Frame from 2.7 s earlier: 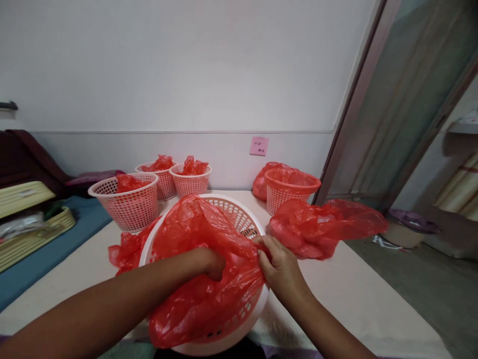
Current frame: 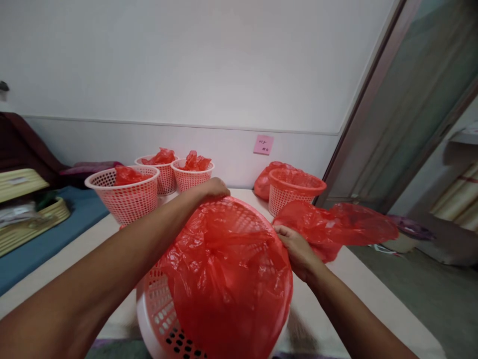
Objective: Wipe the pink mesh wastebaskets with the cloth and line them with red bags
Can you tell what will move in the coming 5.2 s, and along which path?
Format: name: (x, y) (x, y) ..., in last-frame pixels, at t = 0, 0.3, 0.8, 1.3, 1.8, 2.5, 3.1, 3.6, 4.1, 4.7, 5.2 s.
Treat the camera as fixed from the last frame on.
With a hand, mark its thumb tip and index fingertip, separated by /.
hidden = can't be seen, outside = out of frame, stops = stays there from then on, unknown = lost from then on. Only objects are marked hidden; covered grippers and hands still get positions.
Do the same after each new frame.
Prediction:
pink mesh wastebasket: (214, 284) (215, 285) (227, 279) (233, 274) (234, 272) (230, 269) (230, 267) (233, 262) (230, 252) (225, 250) (227, 249)
red plastic bag: (226, 277) (227, 278) (235, 272) (238, 265) (236, 263) (237, 263) (235, 255) (235, 247) (234, 236) (229, 225) (232, 226)
left hand: (234, 189)/(230, 192) (233, 196)/(229, 197) (217, 188)/(213, 192) (201, 191)/(200, 195) (197, 199)/(184, 208) (204, 212)/(196, 202) (178, 208)/(189, 204) (184, 224)/(189, 213) (187, 223)/(189, 224) (183, 216)/(193, 197) (184, 213)/(188, 210)
right hand: (270, 234)/(269, 234) (276, 218)/(274, 213) (268, 223)/(264, 222) (269, 222)/(266, 219) (270, 221)/(268, 221) (267, 221)/(265, 220) (269, 222)/(264, 211) (268, 218)/(262, 209) (265, 214)/(263, 212) (262, 214)/(259, 218) (269, 214)/(262, 220)

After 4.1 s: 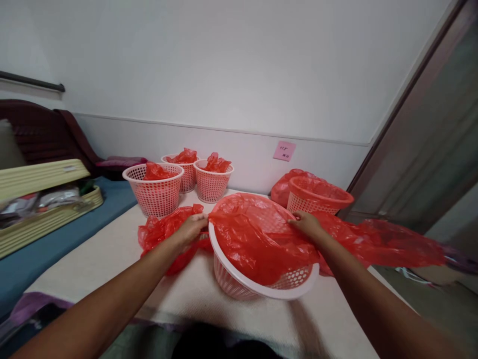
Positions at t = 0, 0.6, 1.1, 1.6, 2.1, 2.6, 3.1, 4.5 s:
red plastic bag: (258, 239) (254, 228) stops
left hand: (215, 221)/(216, 223) (211, 214)/(221, 197) (212, 212)/(215, 209) (205, 210)/(208, 203) (213, 211)/(216, 211) (206, 218)/(208, 216) (209, 230)/(213, 227) (214, 240)/(219, 239)
right hand: (289, 221)/(287, 218) (289, 221)/(284, 225) (296, 222)/(287, 226) (306, 229)/(298, 231) (301, 241)/(301, 232) (306, 261)/(304, 249) (309, 263)/(308, 267) (304, 262)/(302, 268)

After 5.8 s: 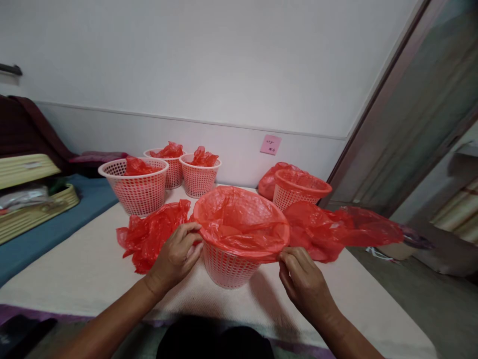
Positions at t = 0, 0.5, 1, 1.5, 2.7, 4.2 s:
left hand: (199, 244)/(205, 241) (215, 254)/(212, 258) (223, 253)/(221, 257) (216, 241)/(214, 244) (197, 241)/(196, 239) (207, 228)/(207, 231)
right hand: (284, 263)/(277, 261) (269, 266)/(262, 257) (253, 261)/(246, 263) (249, 266)/(241, 264) (254, 266)/(243, 264) (266, 281)/(250, 263)

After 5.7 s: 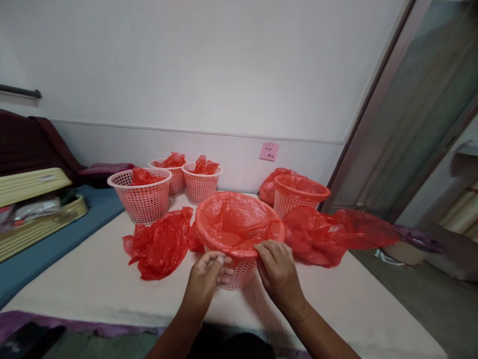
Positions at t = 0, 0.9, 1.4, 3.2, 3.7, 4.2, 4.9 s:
pink mesh wastebasket: (238, 243) (239, 242) (238, 241) hidden hidden (247, 263) (237, 254)
red plastic bag: (240, 224) (243, 228) (242, 228) (259, 268) (258, 265) (257, 261) (243, 242)
left hand: (225, 255)/(222, 257) (199, 235)/(202, 235) (206, 244)/(204, 248) unknown
right hand: (258, 254)/(253, 247) (265, 267)/(257, 259) (262, 266)/(254, 258) (242, 287)/(240, 287) unknown

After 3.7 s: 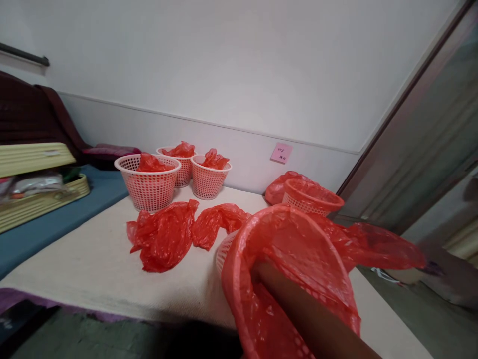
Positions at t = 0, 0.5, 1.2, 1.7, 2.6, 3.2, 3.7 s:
pink mesh wastebasket: hidden (269, 271) (253, 259) (248, 263) (256, 269) (263, 266) (261, 265)
red plastic bag: (275, 273) (279, 271) (260, 246) (255, 249) (257, 243) (264, 241) (262, 240)

